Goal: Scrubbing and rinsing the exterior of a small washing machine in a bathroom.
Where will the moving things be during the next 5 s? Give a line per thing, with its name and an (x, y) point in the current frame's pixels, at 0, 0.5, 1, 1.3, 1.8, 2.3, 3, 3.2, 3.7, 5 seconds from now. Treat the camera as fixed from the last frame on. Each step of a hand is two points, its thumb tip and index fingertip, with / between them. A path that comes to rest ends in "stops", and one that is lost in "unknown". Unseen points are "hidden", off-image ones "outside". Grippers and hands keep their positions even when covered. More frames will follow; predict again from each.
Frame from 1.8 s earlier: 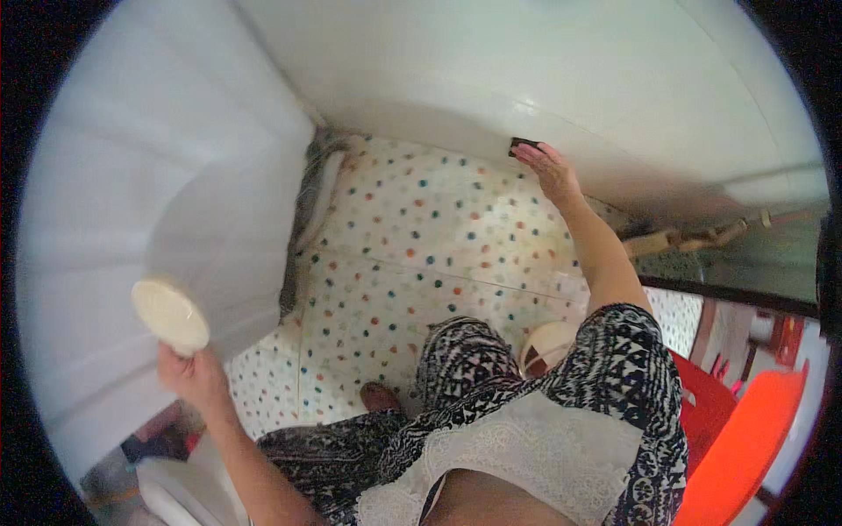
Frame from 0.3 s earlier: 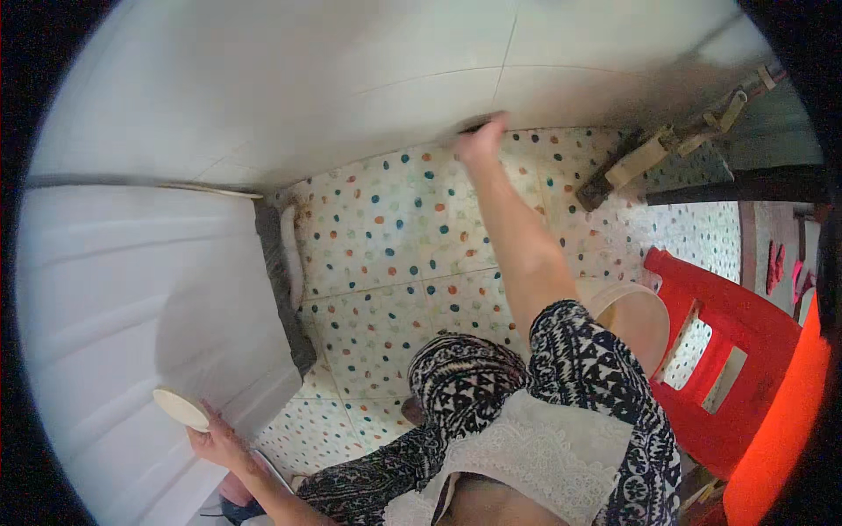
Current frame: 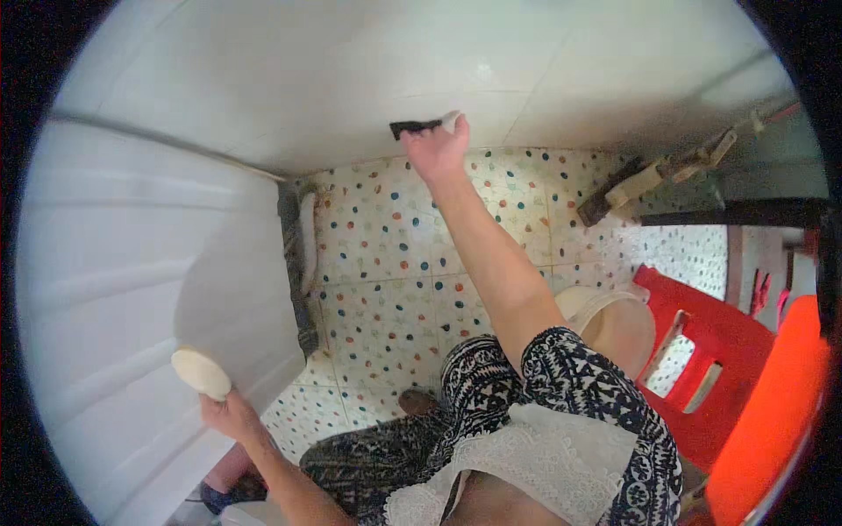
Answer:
cream handheld shower head: (201, 373) (143, 482) hidden hidden hidden hidden hidden hidden hidden hidden
dark scouring pad: (414, 129) outside hidden hidden hidden hidden hidden hidden hidden hidden
left hand: (221, 375)/(215, 372) (170, 501)/(161, 487) unknown

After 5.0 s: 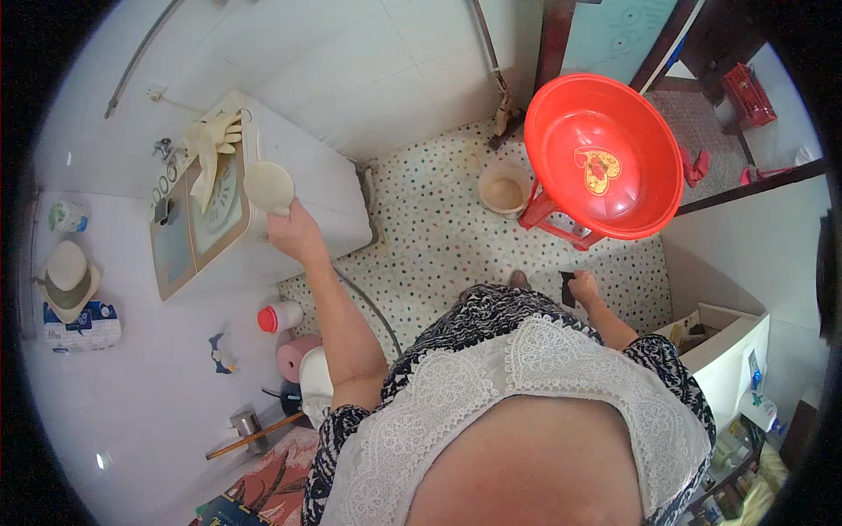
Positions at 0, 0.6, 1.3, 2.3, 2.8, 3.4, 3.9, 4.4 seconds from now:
cream handheld shower head: (268, 187) (304, 157) (360, 173) (325, 199) (351, 180) (389, 395) (472, 494) (513, 509)
dark scouring pad: (568, 288) (555, 289) (592, 271) (364, 178) (380, 165) (400, 276) (420, 422) (455, 504)
left hand: (288, 196)/(284, 201) (321, 171)/(320, 173) (376, 184)/(375, 200) (334, 212)/(329, 214) (363, 200)/(358, 204) (406, 399)/(407, 404) (484, 490)/(489, 489) (518, 501)/(525, 499)
right hand: (571, 281)/(572, 279) (560, 284)/(559, 280) (600, 270)/(597, 263) (364, 169)/(359, 171) (377, 159)/(369, 166) (392, 269)/(392, 274) (413, 419)/(412, 418) (448, 506)/(447, 505)

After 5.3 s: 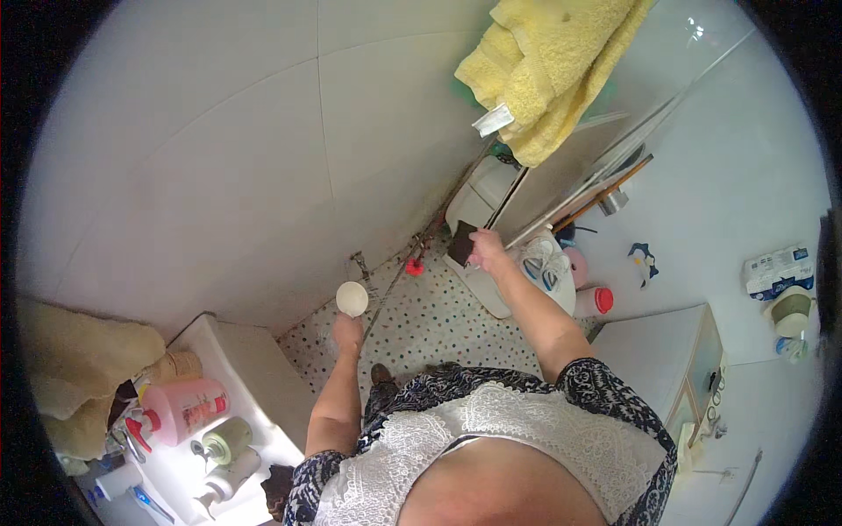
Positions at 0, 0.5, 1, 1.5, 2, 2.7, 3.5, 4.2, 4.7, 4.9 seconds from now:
cream handheld shower head: (351, 299) (347, 294) (371, 280) (388, 257) (390, 259) (396, 257) (378, 289) (356, 296) (365, 317) (360, 313)
dark scouring pad: (462, 243) (470, 188) hidden hidden hidden hidden hidden hidden hidden hidden
stack of printed poster boards: (579, 178) (579, 178) (579, 178) (643, 234) (576, 140) (576, 157) (578, 168) stops
left hand: (357, 315)/(350, 315) (366, 289)/(359, 296) (406, 283)/(396, 287) (438, 265)/(429, 269) (451, 265)/(439, 272) (465, 269)/(450, 274) (419, 301)/(408, 302) (379, 320)/(373, 316) (382, 361)/(371, 355) (384, 366)/(374, 360)
right hand: (465, 232)/(463, 229) (466, 200)/(472, 194) (540, 239)/(537, 243) (680, 238)/(664, 225) (646, 155)/(635, 155) (647, 184)/(645, 187) (552, 237)/(553, 211) (516, 148)/(528, 133) (508, 160)/(505, 158) (517, 173)/(519, 169)

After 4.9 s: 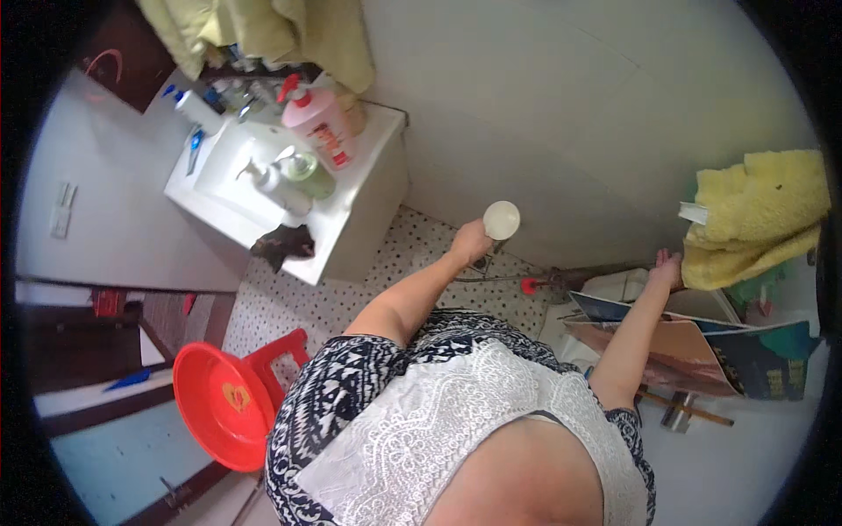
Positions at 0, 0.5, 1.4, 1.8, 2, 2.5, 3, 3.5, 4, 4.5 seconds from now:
cream handheld shower head: (501, 221) (395, 233) (242, 216) (257, 247) (257, 247) hidden hidden hidden hidden hidden
red plastic basin: (226, 405) (226, 405) (226, 405) (226, 405) (226, 405) (226, 405) (226, 405) (242, 418) (231, 410) (240, 434)
left hand: (488, 239)/(486, 231) (426, 266)/(425, 277) (211, 236)/(218, 235) (217, 333)/(222, 325) (264, 407)/(266, 405) (310, 497)/(316, 494) (279, 505)/(290, 500) (295, 502)/(303, 497) outside outside
right hand: (675, 253)/(677, 260) (450, 345)/(452, 337) (242, 268)/(249, 267) (244, 298)/(249, 284) (244, 356)/(232, 342) (279, 453)/(275, 438) (241, 452)/(248, 436) (217, 425)/(223, 424) (210, 434)/(213, 431) (246, 489)/(245, 481)

